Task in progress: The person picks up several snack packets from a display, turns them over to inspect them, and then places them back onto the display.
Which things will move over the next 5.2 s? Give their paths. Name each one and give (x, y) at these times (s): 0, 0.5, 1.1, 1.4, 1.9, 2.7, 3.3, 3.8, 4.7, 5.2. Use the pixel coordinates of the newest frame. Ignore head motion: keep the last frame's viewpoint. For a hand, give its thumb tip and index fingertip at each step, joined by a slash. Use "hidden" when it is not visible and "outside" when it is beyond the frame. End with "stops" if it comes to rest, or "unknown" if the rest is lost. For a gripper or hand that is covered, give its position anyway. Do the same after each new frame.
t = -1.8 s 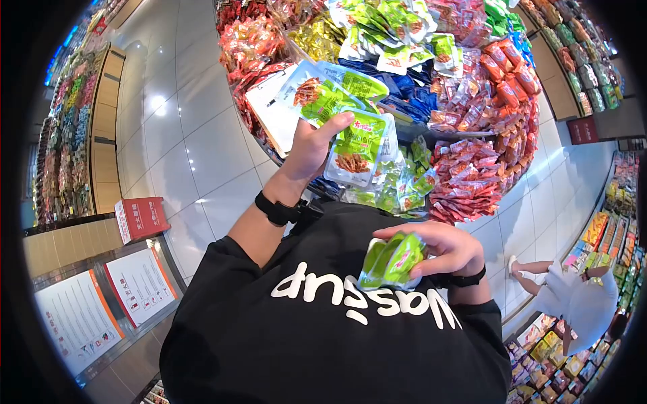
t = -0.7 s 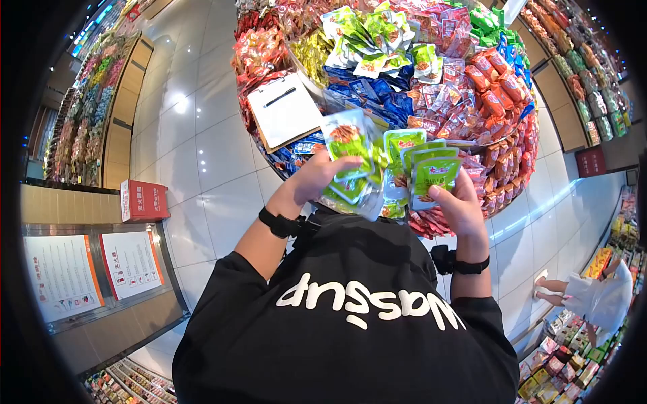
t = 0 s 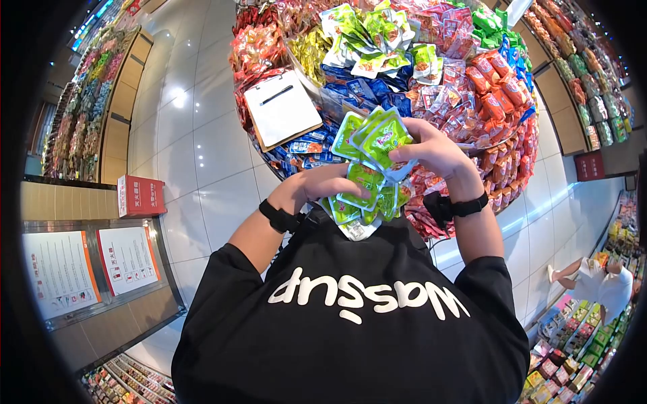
stack of green snack packets: (378, 139) (423, 129) (401, 171) (392, 181) (384, 164) (428, 54) stops
bunch of green snack packets: (359, 194) (356, 138) (347, 138) (347, 150) (343, 146) (338, 124) (342, 128) (352, 143) (350, 154) (344, 144)
left hand: (364, 197)/(378, 183) (352, 150)/(356, 131) (343, 138)/(346, 122) (346, 157)/(350, 141) (343, 154)/(344, 132) (335, 125)/(338, 116) (339, 128)/(345, 118) (340, 132)/(352, 117) (336, 118)/(362, 129) (338, 135)/(352, 125)
right hand: (391, 154)/(376, 131) (424, 134)/(422, 117) (404, 176)/(399, 150) (392, 190)/(389, 163) (380, 167)/(382, 147) (414, 59)/(443, 51) (417, 65)/(448, 54) (375, 119)/(378, 122) (391, 135)/(389, 125) (392, 157)/(383, 145)

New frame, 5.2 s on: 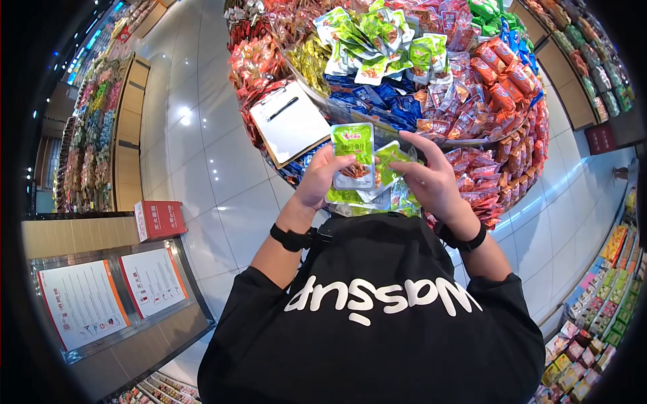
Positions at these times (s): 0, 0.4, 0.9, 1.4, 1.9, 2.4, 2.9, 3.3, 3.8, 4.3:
bunch of green snack packets: (359, 165) (366, 170) (364, 153) (361, 143) (376, 148) (431, 107) (421, 38) (424, 36) hidden hidden
left hand: (352, 157)/(364, 143) (355, 164)/(371, 150) (352, 152)/(365, 135) (344, 141)/(361, 129) (359, 143)/(373, 132) (374, 163)/(361, 134) (345, 161)/(338, 143) (352, 157)/(348, 144) (326, 168)/(333, 160) (259, 163)/(263, 155)
right hand: (408, 173)/(399, 163) (403, 166)/(400, 163) (388, 177)/(383, 171) (435, 155)/(425, 138) (398, 160)/(406, 129) (430, 105)/(436, 97) (422, 39)/(435, 24) (435, 40)/(442, 33) (504, 91)/(497, 82) (426, 211)/(427, 205)

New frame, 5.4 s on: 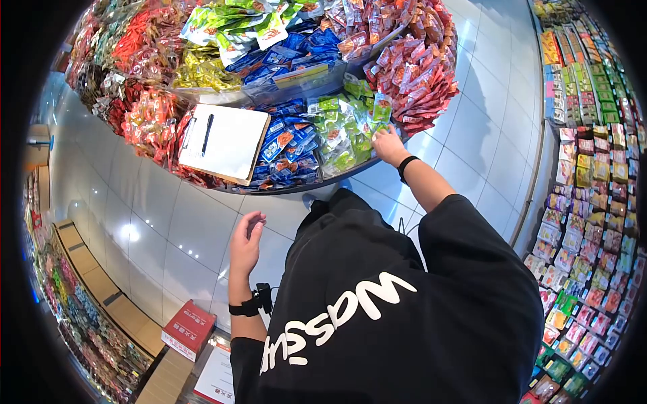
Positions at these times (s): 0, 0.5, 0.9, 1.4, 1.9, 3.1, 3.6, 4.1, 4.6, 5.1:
few green snack packets: (378, 117) (378, 119) (382, 119) (404, 116) (385, 163) (300, 336) (279, 342) (294, 343) (300, 350) (296, 353)
left hand: (260, 224)/(260, 213) (290, 214)/(289, 204) (339, 198)/(335, 189) (387, 166)/(364, 151) (382, 187)/(375, 166) (285, 350)/(283, 324) (262, 357)/(251, 339) (279, 357)/(268, 339) (283, 363)/(272, 347) (281, 367)/(270, 351)
right hand: (379, 147)/(377, 146) (382, 145)/(381, 144) (389, 144)/(388, 144) (413, 116)/(405, 119) (402, 178)/(387, 155) (290, 330)/(278, 318) (285, 340)/(280, 328) (297, 337)/(285, 325) (297, 343)/(286, 334) (295, 346)/(285, 336)

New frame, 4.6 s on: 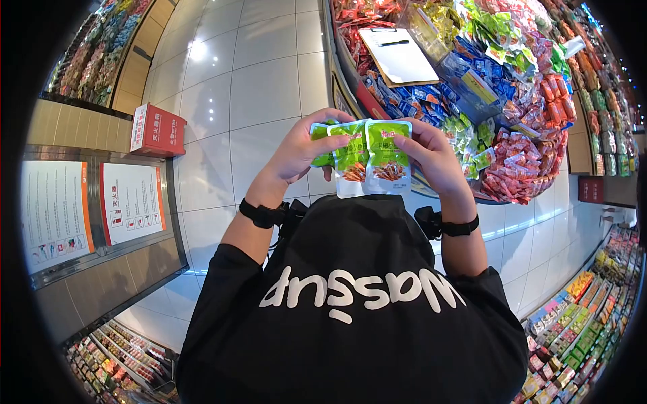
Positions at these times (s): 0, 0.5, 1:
few green snack packets: (366, 155) (354, 155) (327, 151)
left hand: (348, 139)/(351, 124) (340, 139)/(343, 123) (307, 138)/(308, 127)
right hand: (395, 136)/(385, 127) (382, 139)/(377, 130) (348, 135)/(350, 127)

